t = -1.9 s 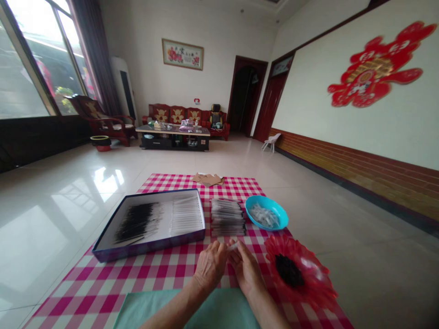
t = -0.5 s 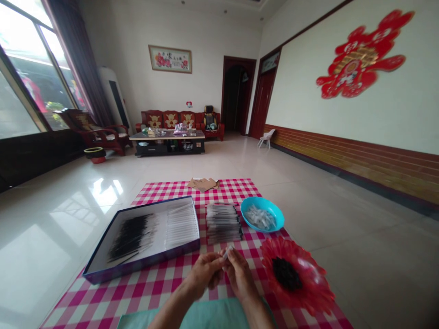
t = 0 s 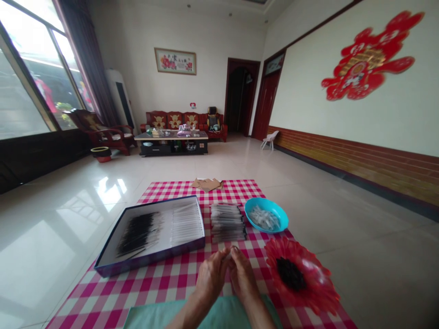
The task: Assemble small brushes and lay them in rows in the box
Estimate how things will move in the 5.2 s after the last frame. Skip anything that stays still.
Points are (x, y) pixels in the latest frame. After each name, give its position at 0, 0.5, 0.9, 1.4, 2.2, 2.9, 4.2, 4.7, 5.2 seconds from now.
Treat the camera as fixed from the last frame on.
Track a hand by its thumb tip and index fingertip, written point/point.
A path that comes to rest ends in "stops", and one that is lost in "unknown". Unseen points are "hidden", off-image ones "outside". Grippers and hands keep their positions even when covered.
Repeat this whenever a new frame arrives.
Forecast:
clear plastic barrel: (228, 256) (228, 265) (227, 256) (218, 262) (215, 265) (216, 264) (185, 198) hidden hidden
clear pen-like brush barrel: hidden hidden hidden hidden (238, 220) hidden hidden (238, 238) (232, 243)
left hand: (229, 260)/(230, 255) (226, 266)/(224, 273) (227, 262)/(227, 253) (219, 257)/(222, 264) (218, 255)/(219, 258) (218, 259)/(220, 260) (185, 203)/(188, 204) (232, 241)/(235, 244) (227, 248)/(230, 252)
right hand: (234, 249)/(230, 246) (234, 253)/(230, 252) (233, 249)/(231, 249) (243, 231)/(241, 228) (244, 219)/(245, 218) (234, 244)/(231, 238) (229, 253)/(224, 248) (245, 248)/(243, 240) (246, 246)/(246, 240)

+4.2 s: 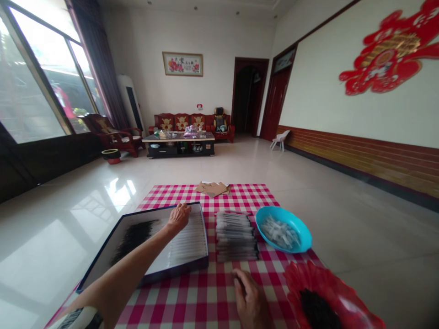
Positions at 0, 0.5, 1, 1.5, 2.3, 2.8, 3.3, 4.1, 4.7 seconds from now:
clear pen-like brush barrel: hidden (249, 260) (241, 266) (228, 276) (215, 289) (214, 289) (212, 288) (212, 285) (210, 284)
left hand: (187, 212)/(190, 213) (242, 263)/(246, 267) (235, 272)/(239, 276) (228, 281)/(234, 283) (226, 284)/(230, 288) (228, 285)/(229, 291) (226, 283)/(229, 285) (226, 282)/(229, 287) (224, 283)/(230, 283)
right hand: (238, 281)/(231, 273) (258, 274)/(255, 263) (260, 273)/(259, 263) (239, 276)/(237, 277) (237, 280)/(233, 271) (236, 278)/(234, 279) (236, 281)/(235, 269) stops

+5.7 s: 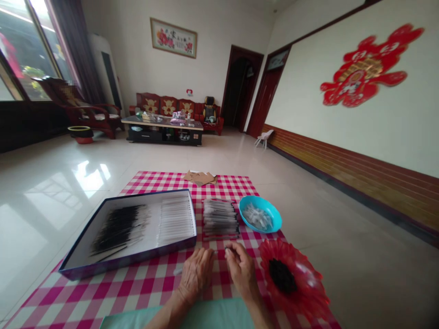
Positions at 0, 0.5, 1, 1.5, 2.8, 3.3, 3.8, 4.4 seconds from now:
clear pen-like brush barrel: (194, 263) (196, 261) (197, 261) (198, 263) (96, 224) (100, 230) (103, 226) (113, 220)
small black tip: (228, 248) (282, 262) hidden hidden hidden hidden hidden hidden
left hand: (210, 256)/(213, 259) (211, 257)/(215, 257) (211, 259)/(215, 260) (218, 262)/(219, 258) (127, 217)/(128, 224) (128, 225)/(128, 227) (129, 222)/(130, 227) (141, 217)/(144, 220)
right hand: (230, 249)/(227, 246) (285, 259)/(282, 255) (223, 255)/(218, 252) (237, 248)/(234, 249) (229, 253)/(228, 247) stops

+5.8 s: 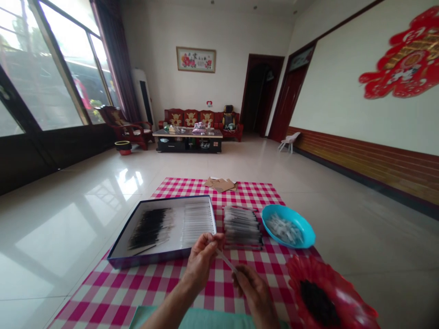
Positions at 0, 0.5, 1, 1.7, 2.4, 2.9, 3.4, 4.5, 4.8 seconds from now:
clear pen-like brush barrel: (224, 258) (234, 271) (237, 273) (240, 265) (240, 282) (235, 272) (224, 275) (197, 201) (201, 199)
small clear cap: (235, 271) (244, 269) (244, 269) (249, 260) (250, 272) (245, 270) (234, 278) (239, 277) (241, 277)
left hand: (217, 242)/(213, 243) (230, 272)/(232, 277) (236, 274)/(239, 282) (241, 267)/(242, 275) (245, 279)/(240, 294) (233, 274)/(232, 281) (227, 282)/(226, 282) (203, 207)/(203, 207) (207, 205)/(209, 203)
right hand: (240, 271)/(235, 268) (250, 264)/(245, 268) (249, 264)/(244, 263) (251, 262)/(246, 261) (252, 270)/(246, 271) (251, 262)/(242, 267) (238, 278)/(236, 285) (239, 279)/(238, 273) (239, 278)/(238, 274)

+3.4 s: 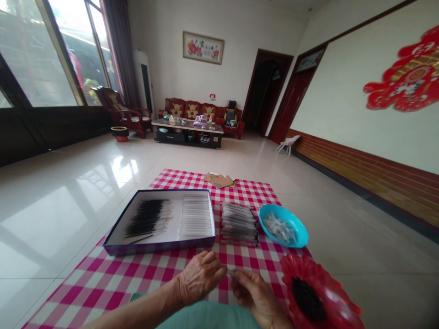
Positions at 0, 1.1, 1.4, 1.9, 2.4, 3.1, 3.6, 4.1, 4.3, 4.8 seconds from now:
clear pen-like brush barrel: (221, 269) (197, 194) (201, 193) hidden hidden hidden hidden hidden hidden hidden
clear pen-like brush barrel: hidden hidden hidden hidden hidden (239, 244) (225, 258) (213, 259) (213, 257) (211, 261)
small clear cap: (231, 272) (235, 271) (237, 271) (240, 263) (290, 225) hidden hidden hidden hidden hidden
small black tip: hidden hidden hidden hidden hidden hidden (243, 258) (232, 260) stops
left hand: (224, 276)/(223, 275) (202, 201)/(203, 201) (207, 200)/(209, 198) (222, 261)/(230, 258) (219, 258)/(225, 262) (219, 260)/(224, 264) (224, 263)/(228, 261) (225, 263)/(228, 262) (226, 263)/(229, 261) (225, 263)/(226, 264)
right hand: (235, 273)/(232, 279) (235, 273)/(234, 268) (236, 272)/(234, 269) (242, 263)/(239, 259) (289, 224)/(286, 221) (251, 250)/(245, 247) (233, 260)/(234, 256) (234, 258)/(231, 259) (235, 257)/(231, 261) (234, 259)/(230, 256)

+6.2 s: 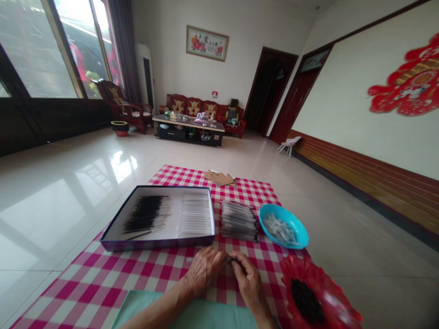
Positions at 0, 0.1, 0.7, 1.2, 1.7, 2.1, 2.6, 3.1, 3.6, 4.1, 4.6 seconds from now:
clear pen-like brush barrel: (209, 260) (209, 260) (209, 260) (209, 260) (210, 260) (208, 259) (208, 260) (210, 260) (206, 259) (213, 266) (186, 240)
small black tip: (230, 260) (231, 260) (230, 260) (230, 259) (232, 258) (251, 255) (292, 269) hidden hidden hidden hidden
thin black insert: hidden hidden hidden hidden hidden hidden hidden (231, 261) (267, 257) (243, 264) hidden
left hand: (223, 261)/(223, 263) (223, 262)/(223, 263) (224, 262)/(223, 264) (224, 262)/(224, 263) (222, 262)/(222, 264) (223, 261)/(226, 259) (222, 261)/(227, 259) (223, 264)/(229, 262) (221, 260)/(223, 261) (231, 268)/(233, 268) (195, 240)/(196, 243)
right hand: (234, 261)/(230, 257) (233, 263)/(231, 252) (233, 263)/(232, 250) (234, 261)/(231, 256) (235, 259)/(232, 256) (255, 259)/(252, 254) (293, 272)/(289, 265) (234, 263)/(230, 260) (283, 258)/(278, 256) (254, 260)/(248, 260) (248, 259)/(245, 252)

